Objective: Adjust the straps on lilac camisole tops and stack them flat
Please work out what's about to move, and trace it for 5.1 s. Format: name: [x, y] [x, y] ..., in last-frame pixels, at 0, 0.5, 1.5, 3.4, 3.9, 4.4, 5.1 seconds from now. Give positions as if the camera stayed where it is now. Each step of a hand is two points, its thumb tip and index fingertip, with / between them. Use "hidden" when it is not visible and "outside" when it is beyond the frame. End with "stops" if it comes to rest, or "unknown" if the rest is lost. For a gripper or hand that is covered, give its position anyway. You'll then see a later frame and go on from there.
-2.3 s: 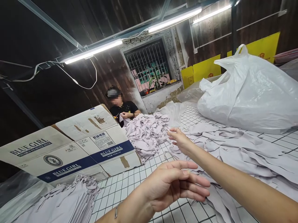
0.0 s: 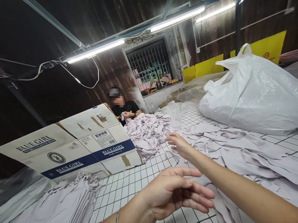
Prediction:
lilac camisole top: hidden hidden hidden hidden [148, 107] [152, 133] [161, 194]
right hand: [168, 137]/[169, 135] [167, 138]/[169, 137] [167, 139]/[169, 137] [162, 138]/[163, 138] [163, 119]/[164, 123] unknown

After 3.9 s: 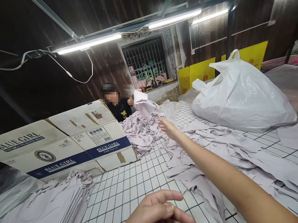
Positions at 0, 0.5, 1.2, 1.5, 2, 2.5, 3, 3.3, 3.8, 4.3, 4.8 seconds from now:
lilac camisole top: [144, 104] [147, 128] [155, 189] [149, 202] [144, 208] [132, 172] outside outside outside outside hidden
left hand: [173, 208]/[182, 199] [168, 180]/[162, 168] [140, 199]/[146, 197] [141, 220]/[135, 203] outside/[128, 222] [112, 170]/[112, 166] outside outside outside outside unknown

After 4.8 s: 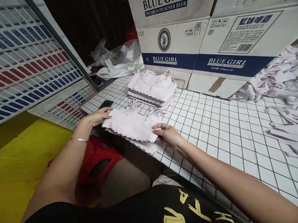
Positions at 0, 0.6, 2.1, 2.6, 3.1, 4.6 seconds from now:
lilac camisole top: [131, 125] [134, 130] [275, 149] stops
lilac camisole top: hidden hidden outside outside outside [245, 100]
left hand: [114, 120]/[115, 112] [121, 120]/[118, 116] [199, 113]/[202, 103] outside [281, 110]/[277, 108] outside
right hand: [153, 133]/[154, 130] [158, 133]/[160, 126] outside outside unknown

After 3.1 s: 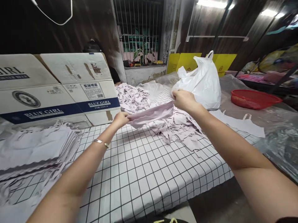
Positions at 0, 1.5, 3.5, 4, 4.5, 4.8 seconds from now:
lilac camisole top: [151, 115] [113, 124] [135, 156] [159, 148] [133, 145] [146, 146]
left hand: [131, 120]/[130, 120] [102, 101]/[101, 98] unknown
right hand: [177, 102]/[175, 99] [120, 132]/[121, 127] [134, 143]/[134, 154] [178, 125]/[187, 129] [165, 124]/[166, 122] [131, 126]/[135, 125]

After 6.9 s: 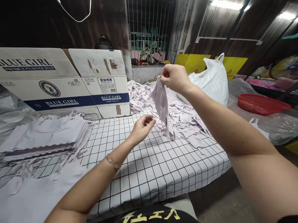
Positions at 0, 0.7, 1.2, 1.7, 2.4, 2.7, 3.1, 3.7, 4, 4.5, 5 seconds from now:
lilac camisole top: [162, 107] [150, 109] [130, 139] [133, 135] [132, 137] [134, 138] [127, 137] [132, 121] [131, 123] [135, 125] [142, 140]
left hand: [154, 121]/[152, 117] [141, 88]/[136, 94] [113, 131]/[111, 130] [116, 131]/[116, 135] [115, 126]/[117, 123] [116, 130]/[122, 128] [121, 126]/[128, 124] [105, 116]/[115, 114] [104, 117]/[113, 114] [118, 114]/[124, 113] [119, 145]/[127, 139]
right hand: [162, 78]/[163, 78] [158, 82]/[163, 82] [141, 129]/[144, 128] [144, 132]/[145, 129] [152, 141]/[154, 140] [149, 144]/[152, 144] [130, 134]/[132, 126] [152, 120]/[148, 118] [156, 120]/[156, 117] [146, 116]/[145, 112] [158, 129]/[162, 126]

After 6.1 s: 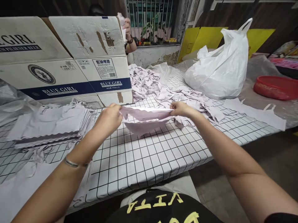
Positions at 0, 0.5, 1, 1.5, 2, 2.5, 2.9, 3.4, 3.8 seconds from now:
lilac camisole top: [146, 120] [140, 85] [146, 130] [143, 122] [137, 91] [148, 145] [146, 149] [140, 155] [143, 151]
left hand: [120, 114]/[123, 109] [109, 84]/[107, 79] [122, 140]/[127, 136] [112, 119]/[114, 115] [104, 99]/[103, 101] [118, 166]/[117, 173] [118, 168]/[118, 170] [111, 156]/[107, 158] [124, 124]/[121, 122]
right hand: [172, 114]/[171, 110] [167, 83]/[166, 81] [162, 136]/[160, 127] [170, 110]/[168, 109] [169, 92]/[171, 88] [182, 147]/[179, 145] [177, 151]/[174, 150] [157, 172]/[149, 153] [141, 180]/[132, 160]

